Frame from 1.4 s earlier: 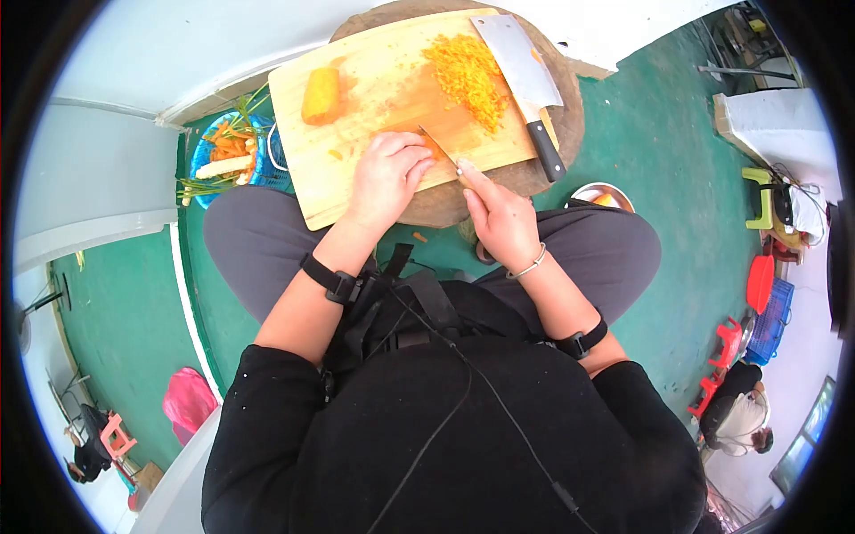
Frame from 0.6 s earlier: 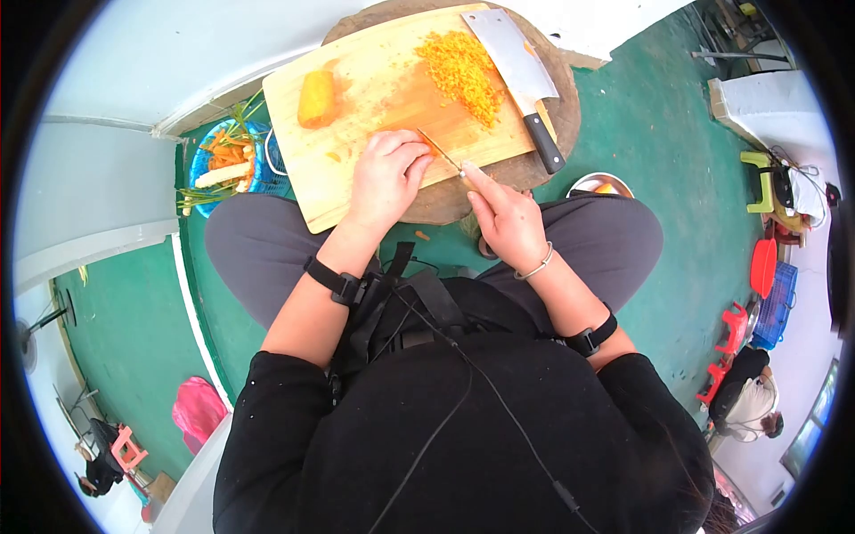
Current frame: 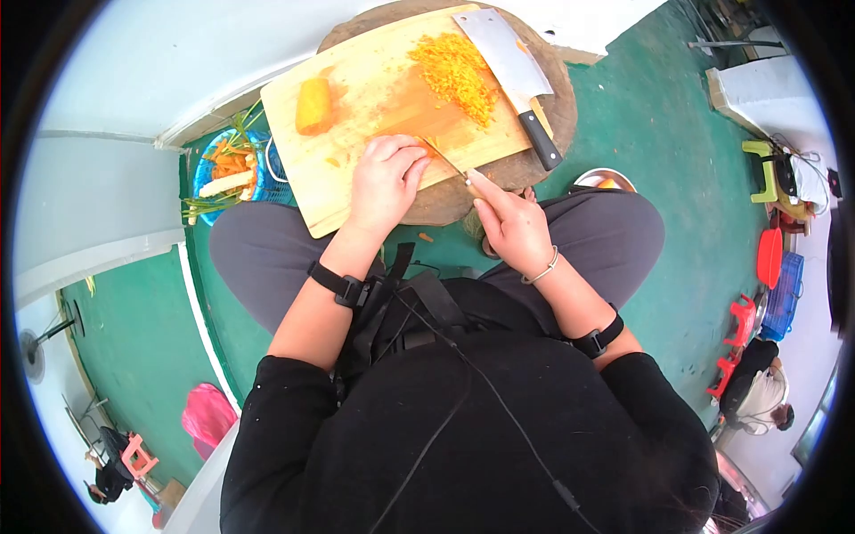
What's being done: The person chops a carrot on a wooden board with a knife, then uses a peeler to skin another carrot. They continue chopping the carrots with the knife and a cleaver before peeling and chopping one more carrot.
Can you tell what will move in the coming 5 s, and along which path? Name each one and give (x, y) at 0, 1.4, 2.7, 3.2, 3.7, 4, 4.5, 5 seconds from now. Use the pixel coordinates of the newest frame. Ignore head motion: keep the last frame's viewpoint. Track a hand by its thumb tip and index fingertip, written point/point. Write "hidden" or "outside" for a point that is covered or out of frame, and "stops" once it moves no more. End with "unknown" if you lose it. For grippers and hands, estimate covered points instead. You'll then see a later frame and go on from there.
small knife with wooden handle: (457, 170) (452, 168) hidden hidden hidden hidden (441, 161) (435, 155)

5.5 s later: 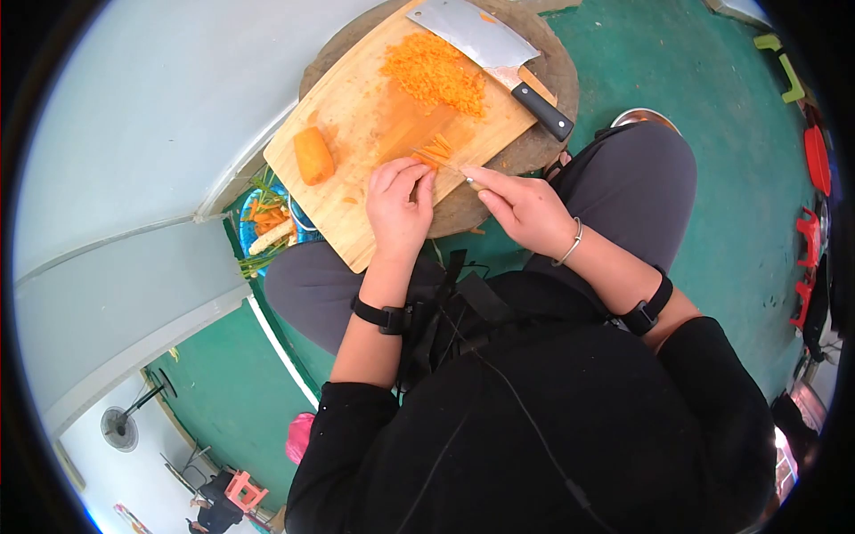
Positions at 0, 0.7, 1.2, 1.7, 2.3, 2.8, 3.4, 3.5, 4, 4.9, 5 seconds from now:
right hand: (483, 196)/(468, 169) (478, 198)/(460, 173) (478, 197)/(458, 170) (471, 197)/(451, 171) (477, 200)/(458, 174) (474, 198)/(456, 175) (470, 199)/(450, 174) (466, 197)/(447, 172) (478, 202)/(460, 180) stops

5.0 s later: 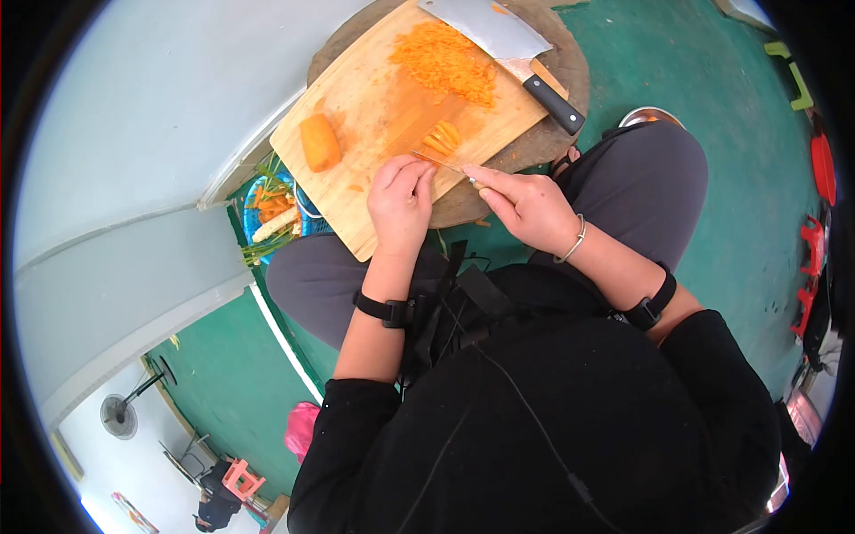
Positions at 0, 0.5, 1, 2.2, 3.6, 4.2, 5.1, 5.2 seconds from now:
small knife with wooden handle: (458, 171) (450, 168) (461, 174) (451, 172) (498, 123) (505, 119) (495, 126) (494, 126)
left hand: (429, 168)/(426, 166) (431, 169)/(428, 166) (428, 169)/(425, 167) (428, 171)/(424, 170) (418, 159)/(434, 130) (417, 168)/(434, 143) (436, 175)/(434, 164) (434, 174)/(432, 164)
right hand: (483, 194)/(466, 170) (477, 193)/(458, 168) (486, 199)/(467, 175) (478, 195)/(459, 173) (513, 156)/(501, 127) (523, 148)/(513, 116) (511, 156)/(499, 131) (510, 157)/(500, 132)

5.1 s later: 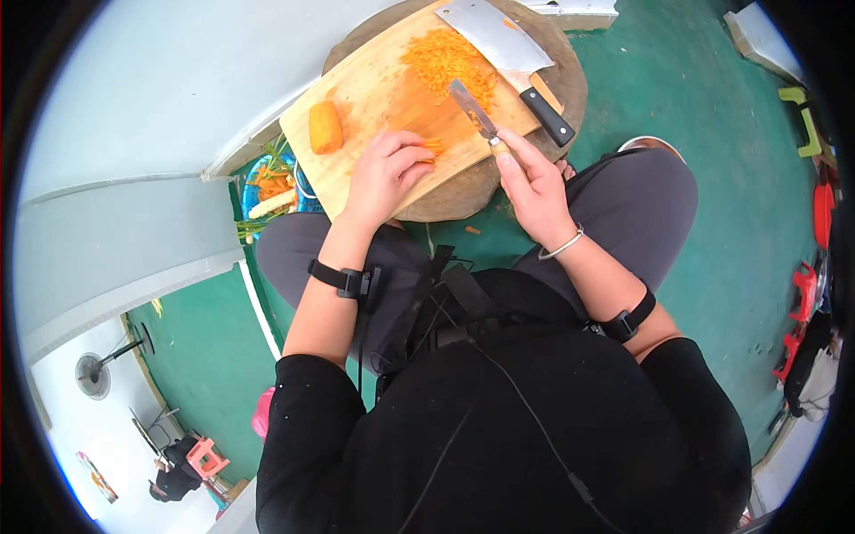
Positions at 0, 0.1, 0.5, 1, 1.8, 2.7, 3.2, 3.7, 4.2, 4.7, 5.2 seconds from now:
small knife with wooden handle: (488, 129) (487, 130) (480, 130) (478, 134) (455, 145) (451, 147) (447, 148) (446, 149) (443, 143) (441, 147) (438, 148)
left hand: (428, 170)/(427, 160) (426, 169)/(425, 159) (428, 157)/(421, 149) (433, 149)/(427, 142) (432, 152)/(424, 145) stops
right hand: (498, 159)/(491, 135) (497, 159)/(491, 136) (494, 161)/(487, 137) (492, 164)/(485, 141) (473, 175)/(463, 145) (473, 176)/(459, 145) (472, 178)/(458, 147) (469, 180)/(456, 147) (466, 176)/(453, 143) (466, 180)/(451, 151) (463, 181)/(448, 150)

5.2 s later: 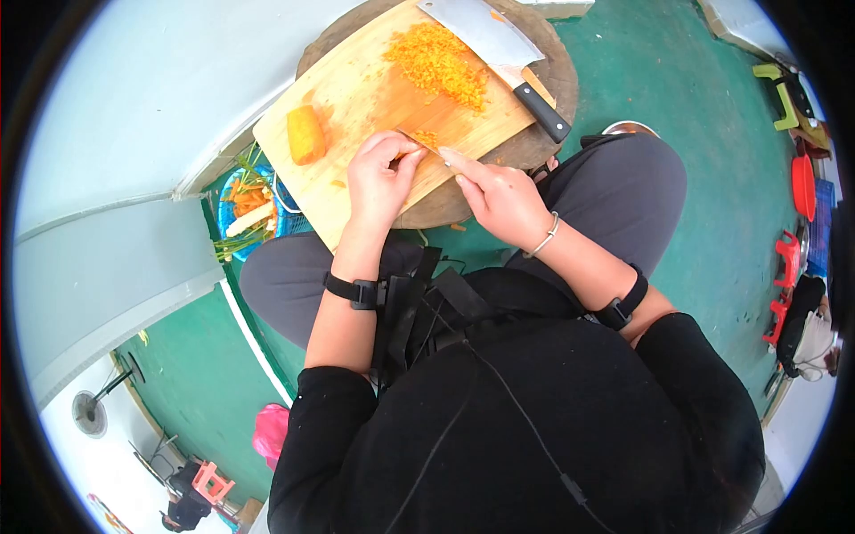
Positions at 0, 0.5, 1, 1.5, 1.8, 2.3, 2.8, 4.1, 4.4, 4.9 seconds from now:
left hand: (419, 152)/(413, 150) (417, 152)/(411, 150) (418, 152)/(411, 152) (416, 154)/(410, 152) (410, 161)/(399, 157) (322, 144)/(334, 151) (309, 138)/(326, 156) (322, 170)/(334, 170) (334, 176)/(336, 176) (333, 174)/(335, 174)
right hand: (461, 184)/(444, 153) (471, 182)/(456, 151) (462, 182)/(444, 153) (459, 187)/(442, 158) (466, 174)/(452, 141) (458, 165)/(446, 133) (456, 164)/(444, 134) (455, 169)/(441, 140) unknown

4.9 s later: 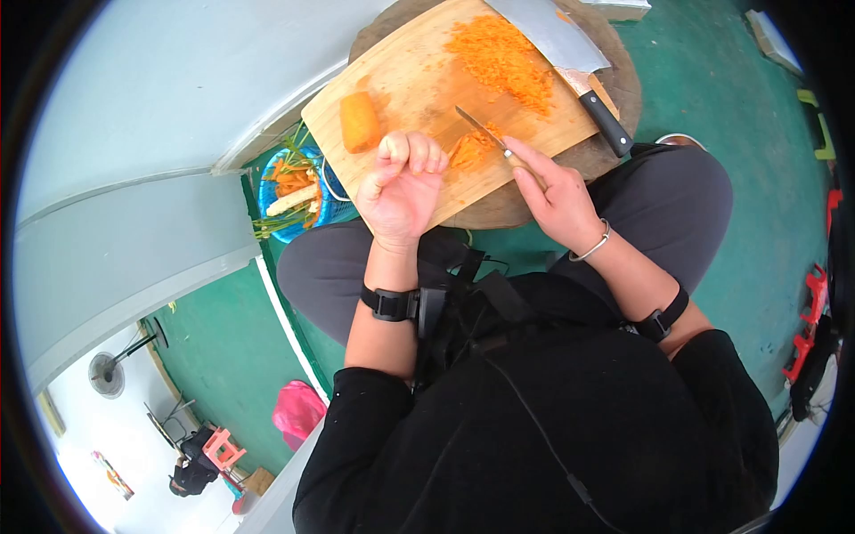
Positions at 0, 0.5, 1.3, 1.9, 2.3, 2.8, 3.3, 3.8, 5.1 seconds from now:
small knife with wooden handle: (498, 144) (511, 146) (495, 160) (492, 156) (489, 157) (487, 159) stops
left hand: (392, 170)/(393, 169) (479, 171)/(469, 160) (473, 163)/(468, 159) (472, 161)/(466, 159) (470, 162)/(465, 159) stops
right hand: (517, 174)/(508, 141) (530, 178)/(521, 142) (518, 190)/(503, 159) (514, 187)/(500, 156) (510, 188)/(496, 155) stops

